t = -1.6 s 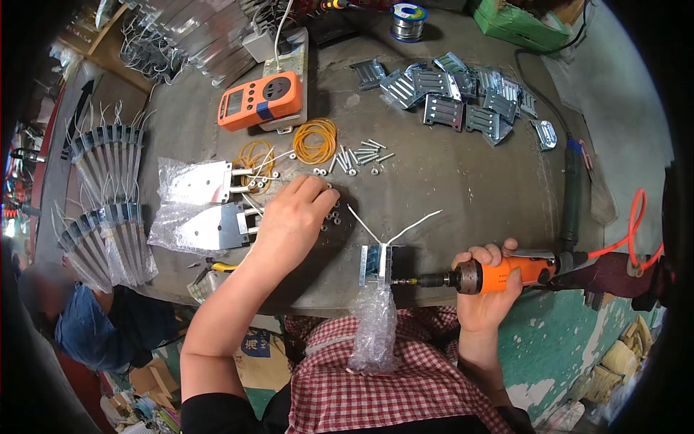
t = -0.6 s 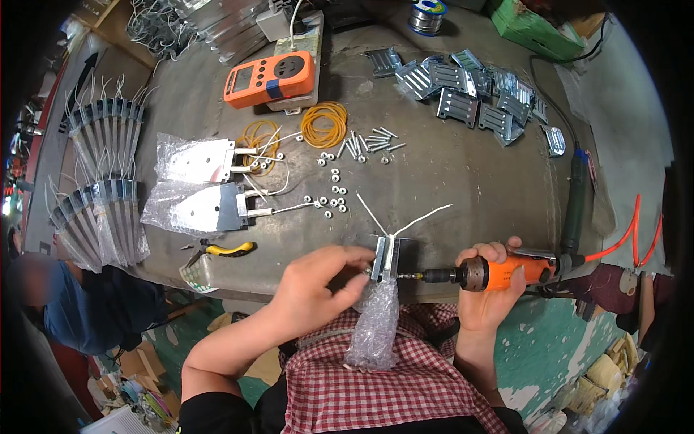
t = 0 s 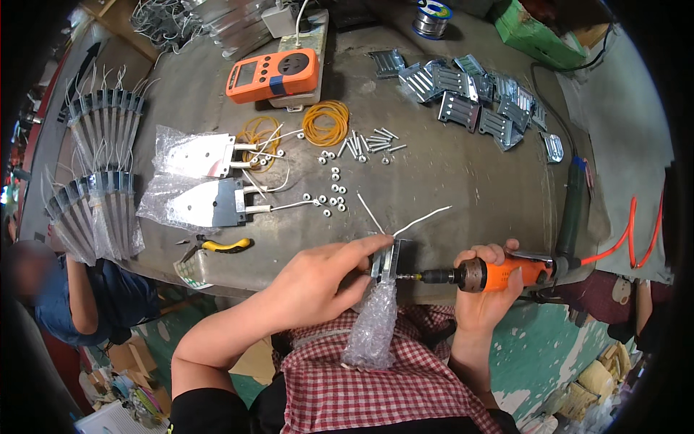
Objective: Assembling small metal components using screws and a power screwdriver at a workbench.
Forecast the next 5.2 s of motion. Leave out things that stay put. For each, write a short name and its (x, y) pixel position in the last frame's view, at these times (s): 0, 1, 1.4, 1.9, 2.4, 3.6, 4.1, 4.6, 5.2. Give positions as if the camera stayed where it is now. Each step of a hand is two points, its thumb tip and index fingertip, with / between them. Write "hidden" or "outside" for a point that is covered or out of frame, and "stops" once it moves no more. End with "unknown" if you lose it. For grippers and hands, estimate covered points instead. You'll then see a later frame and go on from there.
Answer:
small silver nut: hidden (368, 222) (368, 222) hidden hidden (372, 275) (369, 275) (368, 273) hidden
left hand: (361, 284)/(385, 236) (365, 274)/(383, 231) (357, 294)/(367, 238) (354, 234)/(364, 223) (327, 261)/(341, 239) (363, 281)/(365, 270) (386, 297)/(359, 277) (390, 302)/(360, 279) (367, 303)/(340, 274)
right hand: (522, 275)/(515, 243) (520, 272)/(514, 242) (518, 272)/(512, 243) (519, 275)/(514, 243) (525, 277)/(519, 243) (517, 276)/(511, 243) (514, 275)/(507, 246) (513, 275)/(506, 244) (507, 276)/(502, 242)

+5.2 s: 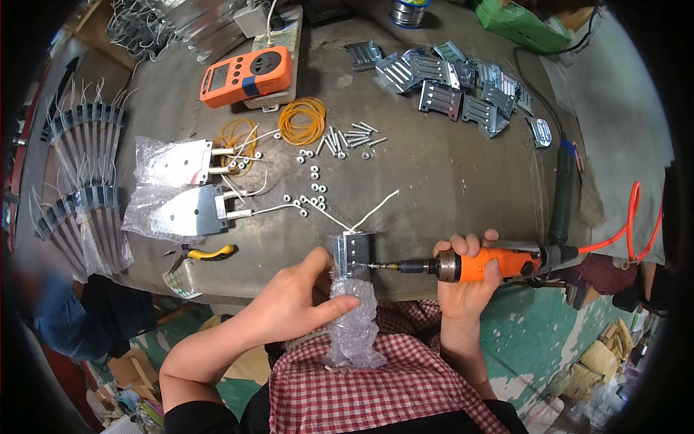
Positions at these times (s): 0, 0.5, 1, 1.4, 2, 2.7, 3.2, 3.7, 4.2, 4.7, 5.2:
orange power screwdriver: (484, 265) (523, 267) (496, 267) (493, 266) (492, 269) (491, 271) (490, 273) (488, 265) (546, 187) (541, 183) (541, 183)
bubble-wrapped heating plate with wires: (352, 303) (399, 279) (378, 229) (378, 229) (378, 229) (381, 229) (378, 231) (375, 227) (372, 223) (437, 193) (412, 206)
left hand: (356, 304)/(327, 275) (374, 306)/(353, 288) (322, 234)/(334, 215) (315, 254)/(327, 233) (344, 279)/(347, 269) (357, 279)/(354, 267) (378, 308)/(357, 280) (384, 299)/(358, 277) (354, 239)/(340, 198) (347, 223)/(356, 202) (304, 145)/(300, 139)
right hand: (499, 267)/(492, 233) (549, 278)/(542, 233) (515, 269)/(510, 236) (512, 266)/(505, 234) (514, 269)/(504, 236) (511, 273)/(501, 238) (507, 277)/(502, 249) (512, 265)/(499, 237) (496, 225)/(518, 196) (448, 255)/(469, 204) (447, 247)/(458, 226)

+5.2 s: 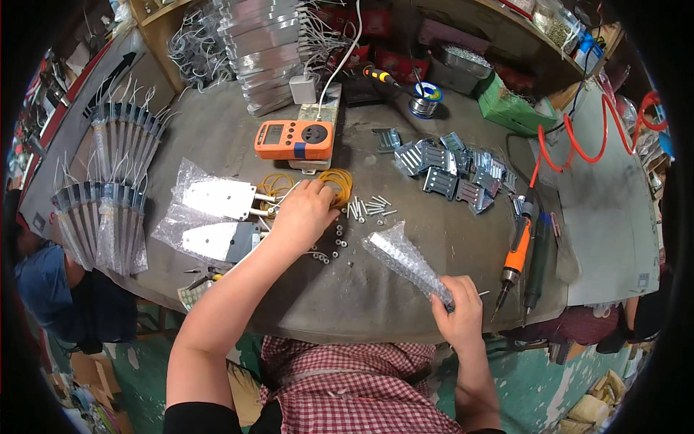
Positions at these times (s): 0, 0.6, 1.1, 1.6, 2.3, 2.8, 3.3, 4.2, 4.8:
bubble-wrapped heating plate with wires: (411, 264) (343, 248) (347, 231) (430, 221) (313, 378) (328, 246) (267, 283) (99, 225) (99, 225)
bubble-wrapped heating plate with wires: (214, 241) (214, 241) (214, 241) (214, 241) (214, 241) (214, 241) (214, 241) (222, 242) (274, 321)
ribbed metal bracket: (440, 182) (440, 182) (440, 182) (440, 182) (440, 182) (440, 182) (417, 177) (396, 292) (387, 294)
yellow rubber band: (334, 193) (366, 237) (409, 297) (426, 277) (345, 381) (357, 284) (265, 282) (98, 206) hidden
left hand: (329, 207)/(327, 201) (328, 236)/(335, 217) (370, 352)/(392, 312) (289, 301)/(362, 247) (280, 411)/(337, 365) (333, 323)/(335, 264) (284, 299)/(252, 257) (220, 259)/(215, 226) (305, 353)/(252, 280)
right hand: (436, 298)/(446, 280) (387, 267)/(377, 250) (393, 273)/(404, 253) (433, 278)/(442, 252) (358, 377)/(351, 358) (373, 275)/(377, 260) (418, 187)/(419, 183) (405, 282)/(407, 274) (297, 344)/(294, 301)

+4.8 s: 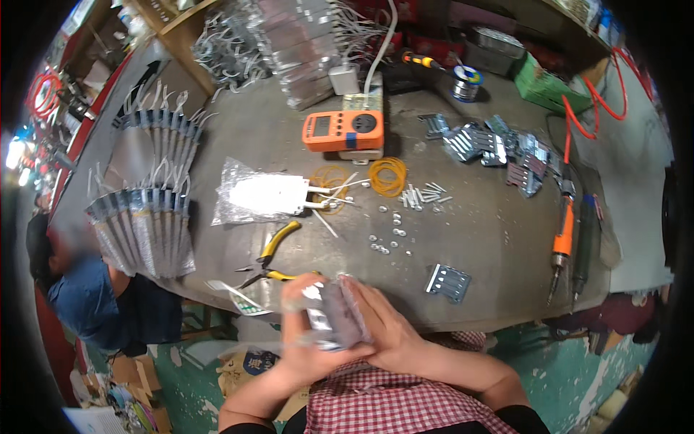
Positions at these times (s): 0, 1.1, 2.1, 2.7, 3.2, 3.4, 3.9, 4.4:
bubble-wrapped heating plate with wires: (334, 315) (395, 321) (386, 309) (394, 302) (439, 286) (490, 234) (490, 256) (458, 301)
ribbed metal bracket: (448, 283) (405, 284) (395, 272) (400, 252) (435, 229) hidden hidden hidden
ribbed metal bracket: hidden hidden hidden hidden (461, 143) (461, 143) (481, 177) (453, 244)
long silver screw: hidden hidden (410, 277) (405, 266) (469, 227) (490, 213) hidden hidden
left hand: (366, 346)/(313, 275) (394, 293)/(417, 302) (382, 290)/(397, 282) (390, 270)/(407, 257) (444, 263)/(446, 238) (504, 240)/(489, 193) (460, 176)/(462, 160) (442, 237)/(447, 218)
right hand: (357, 337)/(355, 294) (437, 248)/(440, 241) (409, 273)/(412, 263) (417, 262)/(419, 251) (435, 290)/(450, 239) (481, 255)/(512, 208) (500, 251)/(499, 204) (473, 307)/(457, 252)

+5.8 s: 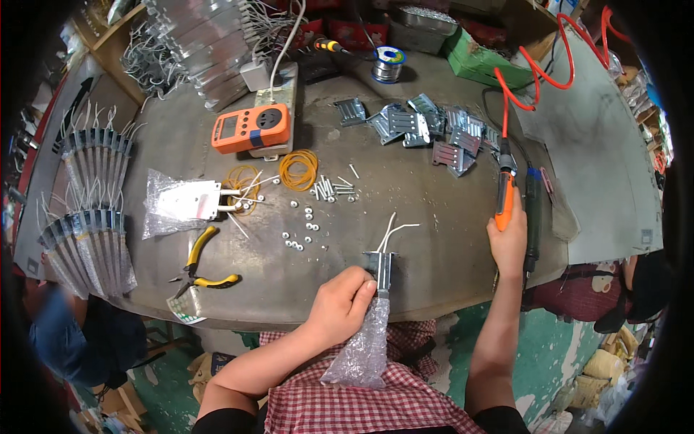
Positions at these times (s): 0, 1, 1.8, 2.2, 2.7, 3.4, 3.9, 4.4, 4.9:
orange power screwdriver: (504, 203) (483, 278) (478, 280) stops
ribbed metal bracket: (389, 271) (378, 277) (375, 276) (375, 276) (376, 276) (380, 272) stops
ribbed metal bracket: (378, 270) (368, 276) (357, 273) (357, 273) (363, 277) (357, 269) (368, 276) stops
left hand: (372, 285)/(368, 287) (364, 286)/(359, 292) (316, 256)/(323, 247) (317, 281)/(327, 264) (349, 293)/(352, 285) (344, 287)/(344, 250) (358, 296)/(368, 252) (360, 303)/(372, 257) (340, 285)/(341, 262)
right hand: (498, 222)/(518, 191) (501, 277)/(492, 256) unknown

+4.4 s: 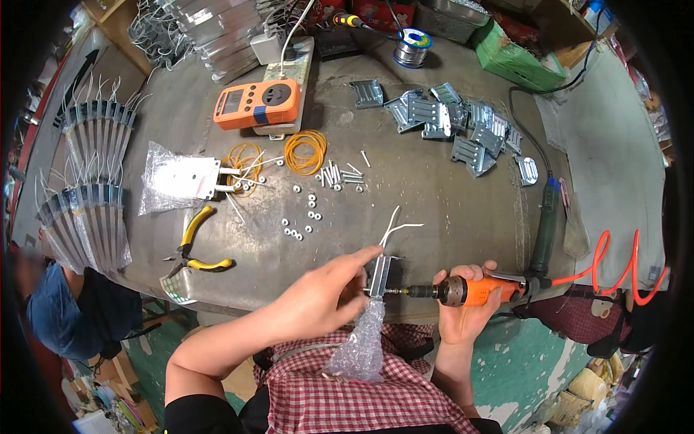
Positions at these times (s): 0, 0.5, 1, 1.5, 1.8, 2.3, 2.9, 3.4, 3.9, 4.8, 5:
bubble-wrapped heating plate with wires: (365, 319) (366, 318) (364, 319) (365, 318) (363, 318) (364, 318) (362, 319) (359, 320) (355, 319) (373, 247) (373, 247)
ribbed metal bracket: (386, 276) (385, 274) (381, 275) (381, 275) (377, 274) (376, 275) (376, 274) (371, 274) (365, 272) (373, 303) (373, 303)
ribbed metal bracket: (374, 275) (373, 273) (369, 273) (369, 274) (366, 273) (366, 274) (365, 273) (358, 272) (351, 271) (359, 302) (359, 302)
long silver screw: (389, 291) (389, 291) (385, 290) (385, 290) (384, 290) (382, 290) (383, 287) (376, 284) (370, 282) hidden hidden
left hand: (356, 301)/(374, 255) (337, 280)/(341, 257) (348, 289)/(351, 280) (353, 295)/(354, 287) (353, 293)/(353, 286) (373, 310)/(348, 290) (378, 318)/(347, 292) (373, 316)/(344, 293) (364, 317)/(339, 295) (307, 223)/(315, 210) (313, 239)/(315, 229)
right hand: (501, 292)/(493, 264) (499, 294)/(490, 258) (498, 292)/(487, 260) (494, 292)/(486, 268) (494, 293)/(486, 267) (492, 286)/(484, 261) (499, 286)/(492, 260) (491, 292)/(488, 267) (485, 284)/(478, 258) (492, 288)/(485, 263) (493, 288)/(485, 263)

